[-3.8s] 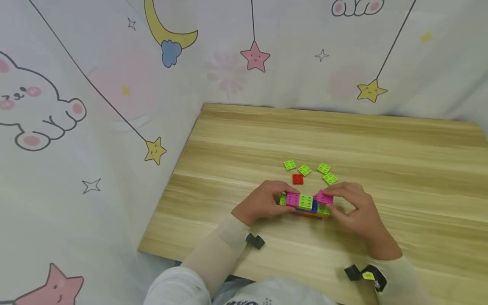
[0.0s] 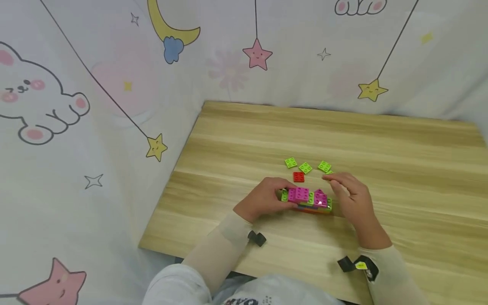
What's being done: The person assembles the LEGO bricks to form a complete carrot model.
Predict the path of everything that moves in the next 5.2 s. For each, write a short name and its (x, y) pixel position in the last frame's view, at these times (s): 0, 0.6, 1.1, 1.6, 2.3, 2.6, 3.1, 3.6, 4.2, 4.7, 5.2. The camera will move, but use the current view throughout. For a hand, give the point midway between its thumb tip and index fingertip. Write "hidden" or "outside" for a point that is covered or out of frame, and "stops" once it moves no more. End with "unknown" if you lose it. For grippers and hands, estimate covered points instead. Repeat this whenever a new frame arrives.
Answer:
pink square LEGO brick: hidden hidden (331, 185) (314, 194) (313, 196) (316, 193) stops
lime green square LEGO plate: (291, 163) (291, 163) (291, 163) (291, 163) (291, 163) (291, 163) (290, 165) (295, 190) stops
left hand: (292, 199) (288, 196) (291, 197) (292, 198) (292, 197) (285, 172) (290, 165) (293, 192) (294, 197) (298, 194) (294, 197)
right hand: (315, 183) (311, 196) (322, 186) (305, 196) (305, 195) (307, 196) (307, 197) (307, 197) (307, 198) (308, 197) (323, 175)

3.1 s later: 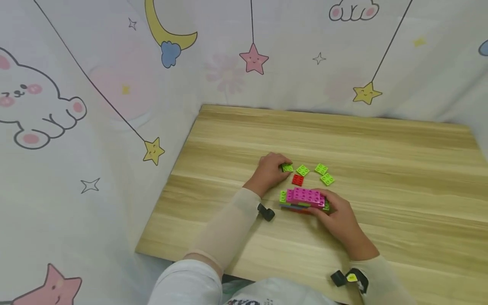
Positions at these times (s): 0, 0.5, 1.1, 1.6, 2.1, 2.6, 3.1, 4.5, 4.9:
lime green square LEGO plate: (287, 168) (292, 192) stops
lime green square LEGO plate: (327, 179) (327, 179) (327, 179) (327, 179) (327, 179) (308, 193) stops
lime green square LEGO plate: (322, 169) (322, 169) (322, 169) (322, 169) (322, 169) (322, 169) (322, 169) (329, 184) (323, 197)
left hand: (287, 167) (290, 194) (291, 200) (295, 196) (291, 199) stops
right hand: (305, 199) (304, 199) (304, 200) (305, 199) (320, 178) (304, 194) (299, 198) (323, 184) (315, 200)

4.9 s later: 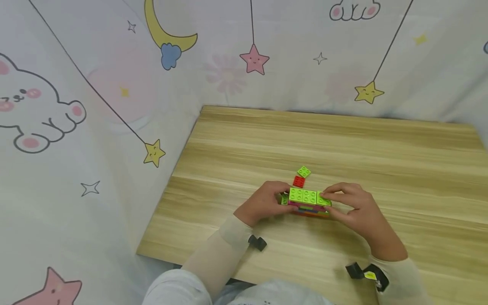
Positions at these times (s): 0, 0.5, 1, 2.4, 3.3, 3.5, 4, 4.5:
lime green square LEGO plate: (304, 171) (304, 171) (304, 171) (304, 171) (304, 171) (302, 175) (320, 179) (334, 199)
red square LEGO plate: (299, 181) (299, 181) (299, 181) (296, 192) stops
left hand: (293, 202) (293, 201) (291, 180) (288, 195) (292, 200) stops
right hand: (316, 202) (314, 196) (311, 206) (314, 204) (312, 172) (299, 174) (311, 180) (326, 201)

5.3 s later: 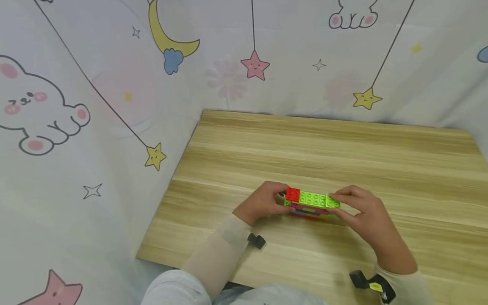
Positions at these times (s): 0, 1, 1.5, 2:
multicolored LEGO carrot model: (310, 207) (311, 207) (312, 204) (314, 195)
lime green square LEGO plate: (313, 199) (313, 200) (315, 193) (316, 177)
lime green square LEGO plate: (323, 201) (323, 202) (325, 195) (326, 179)
lime green square LEGO plate: (333, 201) (335, 203) (336, 196) (335, 178)
red square LEGO plate: (293, 194) (294, 195) (295, 187) (299, 173)

